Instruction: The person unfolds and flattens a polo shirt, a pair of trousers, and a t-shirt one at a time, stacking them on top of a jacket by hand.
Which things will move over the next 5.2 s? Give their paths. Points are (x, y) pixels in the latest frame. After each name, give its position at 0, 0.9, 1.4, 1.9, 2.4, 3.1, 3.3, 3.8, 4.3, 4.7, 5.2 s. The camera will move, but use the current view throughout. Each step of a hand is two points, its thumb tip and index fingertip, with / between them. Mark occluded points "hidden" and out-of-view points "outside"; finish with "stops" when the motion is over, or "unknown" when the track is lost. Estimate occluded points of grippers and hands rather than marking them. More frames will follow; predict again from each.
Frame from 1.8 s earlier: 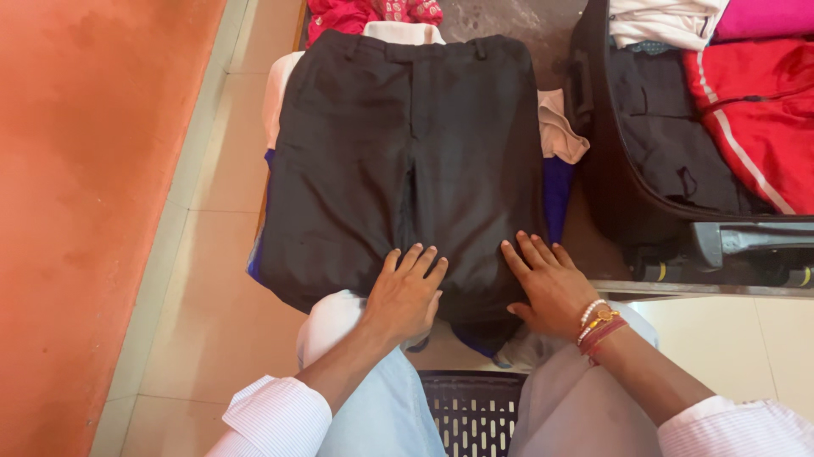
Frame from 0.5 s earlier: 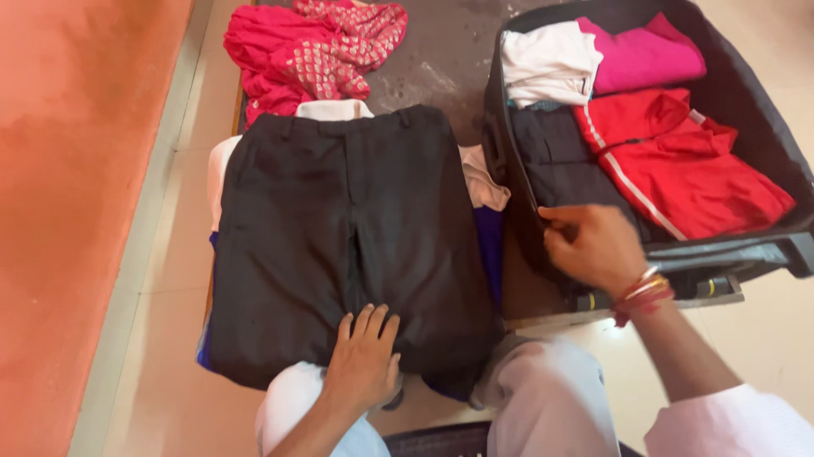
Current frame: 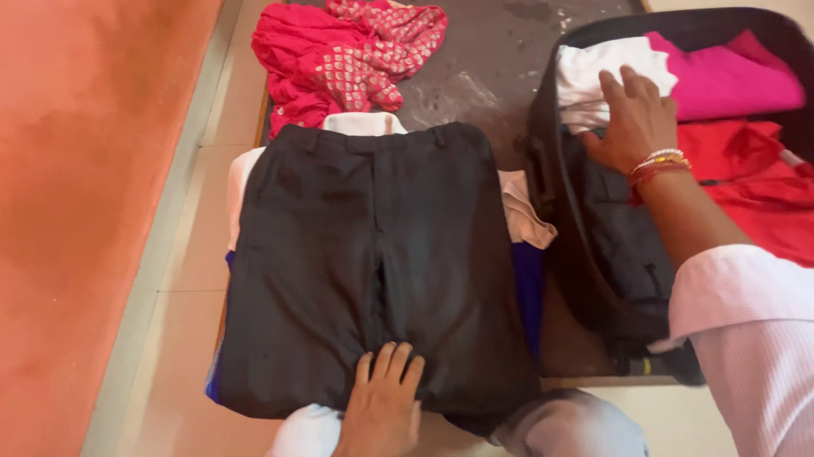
white Adidas t-shirt: (604, 74) (623, 74) (684, 204) outside (440, 397) (437, 395) (437, 394) (411, 383) (411, 367) (400, 367) (422, 445)
left hand: (415, 405)/(417, 359) (419, 402)/(424, 363) (449, 414)/(427, 357) (471, 428)/(457, 346) (341, 320)/(346, 308) (382, 349)/(345, 316) (379, 343)/(355, 324) (463, 215)/(466, 144) (377, 410)/(358, 337) (332, 366)/(331, 339) (277, 345)/(290, 314)
right hand: (591, 131)/(607, 76) (596, 112)/(605, 103) (728, 150)/(699, 142) (492, 378)/(476, 376) (563, 308)/(545, 296) (513, 334)/(516, 323) (499, 349)/(498, 349) outside (483, 406)/(479, 376) (515, 350)/(508, 340) (557, 323)/(551, 309)

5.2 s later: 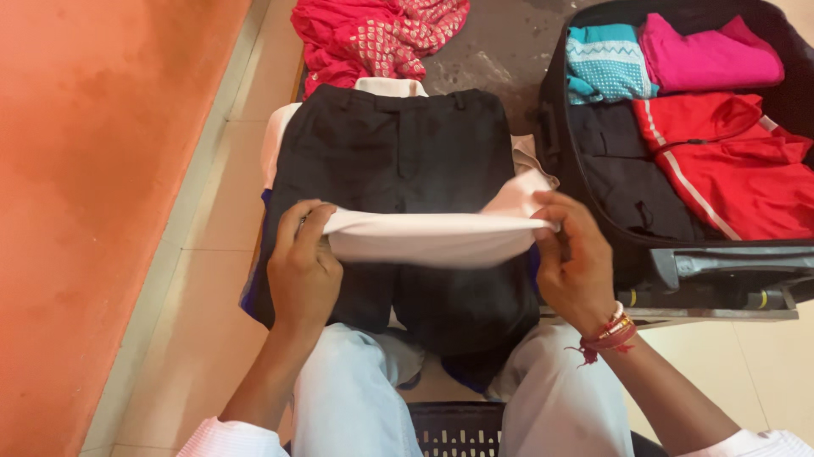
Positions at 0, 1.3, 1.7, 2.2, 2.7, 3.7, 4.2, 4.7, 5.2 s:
white Adidas t-shirt: (439, 236) (446, 264) (445, 266) (433, 270) (428, 272) (428, 258) (415, 172) (412, 162) (415, 159)
left hand: (317, 237)/(330, 211) (372, 263)/(360, 246) (363, 248)/(352, 239) (370, 266)/(350, 229) (382, 280)/(373, 250) (369, 266)/(378, 241) (358, 115)/(353, 92) (368, 215)/(343, 192) (363, 209)/(332, 197)
right hand: (540, 227)/(536, 215) (517, 276)/(536, 232) (539, 260)/(534, 247) (505, 284)/(509, 273) (487, 311)/(486, 263) (496, 285)/(486, 262) (459, 119)/(467, 108) (448, 212)/(460, 189) (463, 205)/(469, 194)

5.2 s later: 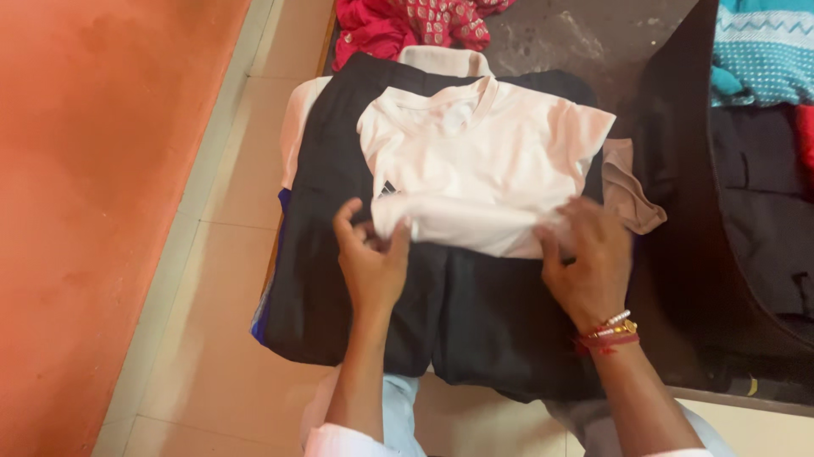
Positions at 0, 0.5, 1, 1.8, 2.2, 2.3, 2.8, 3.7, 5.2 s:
white Adidas t-shirt: (483, 168) (481, 157) (479, 173) (483, 199) (477, 230) (475, 230) (473, 238) (480, 232) (484, 246)
left hand: (406, 228)/(365, 206) (422, 237)/(418, 203) (432, 232)/(429, 204) (355, 214)/(359, 223) (432, 250)/(428, 246) (409, 244)/(415, 234) (432, 244)/(397, 208) (551, 321)/(508, 324) (439, 262)/(404, 244)
right hand: (546, 237)/(558, 226) (536, 238)/(542, 214) (572, 208)/(589, 204) (529, 291)/(513, 283) (500, 284)/(516, 268) (502, 280)/(519, 261) (543, 248)/(570, 235) (581, 144)/(588, 144) (651, 136)/(697, 93)

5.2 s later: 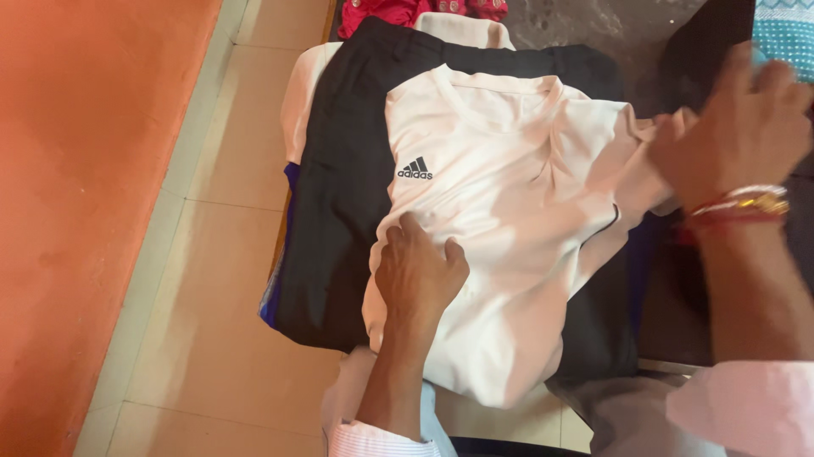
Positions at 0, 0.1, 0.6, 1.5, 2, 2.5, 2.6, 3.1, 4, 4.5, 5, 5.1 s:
white Adidas t-shirt: (499, 228) (497, 229) (498, 227) (499, 225) (501, 219) (497, 220) (499, 220) (539, 232) (546, 206) (550, 213) (554, 204) (563, 219)
left hand: (452, 245)/(415, 227) (455, 240)/(419, 211) (470, 247)/(418, 203) (522, 300)/(528, 311) (562, 293)/(549, 302) (577, 298)/(569, 303) (573, 291)/(570, 297) (505, 234)/(488, 239) (477, 260)/(454, 234) (514, 273)/(491, 252) (512, 250)/(488, 234) (511, 257)/(497, 250)
right hand: (673, 118)/(724, 73) (621, 138)/(653, 117) (579, 151)/(605, 127) (580, 331)/(570, 317) (550, 341)/(553, 352) (564, 354)/(572, 384) (584, 352)/(590, 384) (693, 373)/(704, 394) (389, 190)/(402, 166) (407, 205)/(417, 184) (610, 95)/(603, 90) (629, 123)/(629, 112)

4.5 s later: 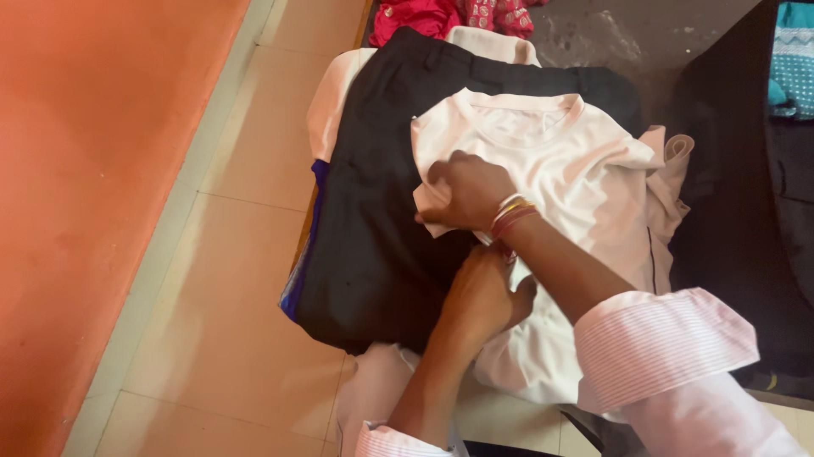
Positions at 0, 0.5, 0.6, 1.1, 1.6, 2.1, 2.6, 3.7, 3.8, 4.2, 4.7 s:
white Adidas t-shirt: (566, 222) (570, 213) (576, 229) (581, 239) (581, 247) (588, 268) (488, 255) (526, 247) (520, 246) (512, 220) (504, 217)
left hand: (529, 277)/(506, 256) (531, 254)/(507, 238) (529, 260)/(513, 254) (580, 359)/(562, 333) (586, 415)/(548, 388) (550, 438)/(532, 387) (369, 335)/(353, 342) (375, 343)/(380, 334) (381, 332)/(374, 337) (361, 343)/(367, 331) (359, 344)/(347, 346)
right hand: (426, 206)/(437, 186) (627, 114)/(620, 110) (642, 143)/(643, 132) (578, 178)/(666, 128) (588, 166)/(598, 166) (589, 156)/(601, 157) (499, 36)/(501, 37) (417, 386)/(413, 331) (416, 374)/(415, 338) (420, 327)/(425, 336) (464, 381)/(473, 381)

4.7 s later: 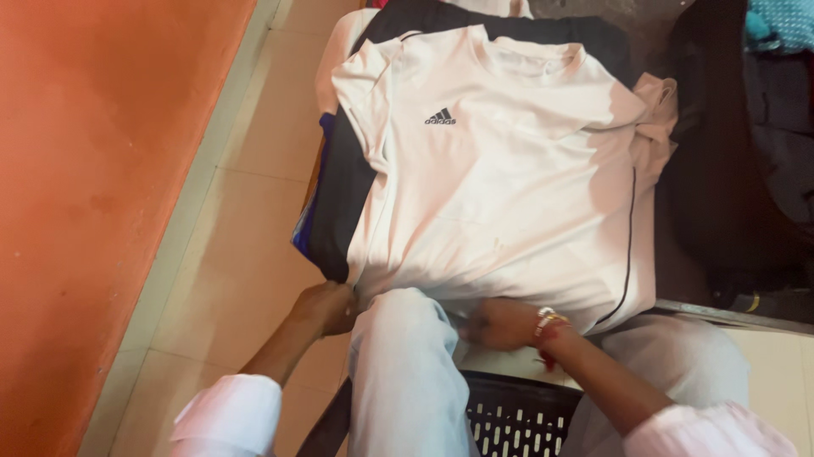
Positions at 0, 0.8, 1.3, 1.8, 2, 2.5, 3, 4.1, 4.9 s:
white Adidas t-shirt: (499, 178) (498, 199) (494, 197) (494, 190) (490, 191) (486, 170) (485, 160) (467, 165) (485, 166)
left hand: (365, 301)/(354, 304) (355, 100)/(341, 81) (336, 79)/(318, 50) (363, 71)/(329, 40) (357, 79)/(336, 58) (346, 44)/outside (355, 215)/(337, 214) (287, 250)/(293, 253) (326, 281)/(312, 285)
right hand: (463, 330)/(472, 333) (609, 139)/(630, 118) (619, 107)/(638, 102) (622, 50)/(643, 59) (616, 67)/(639, 68) (614, 61)/(642, 35) (551, 208)/(556, 179) (579, 322)/(586, 312) (562, 360)/(567, 340)

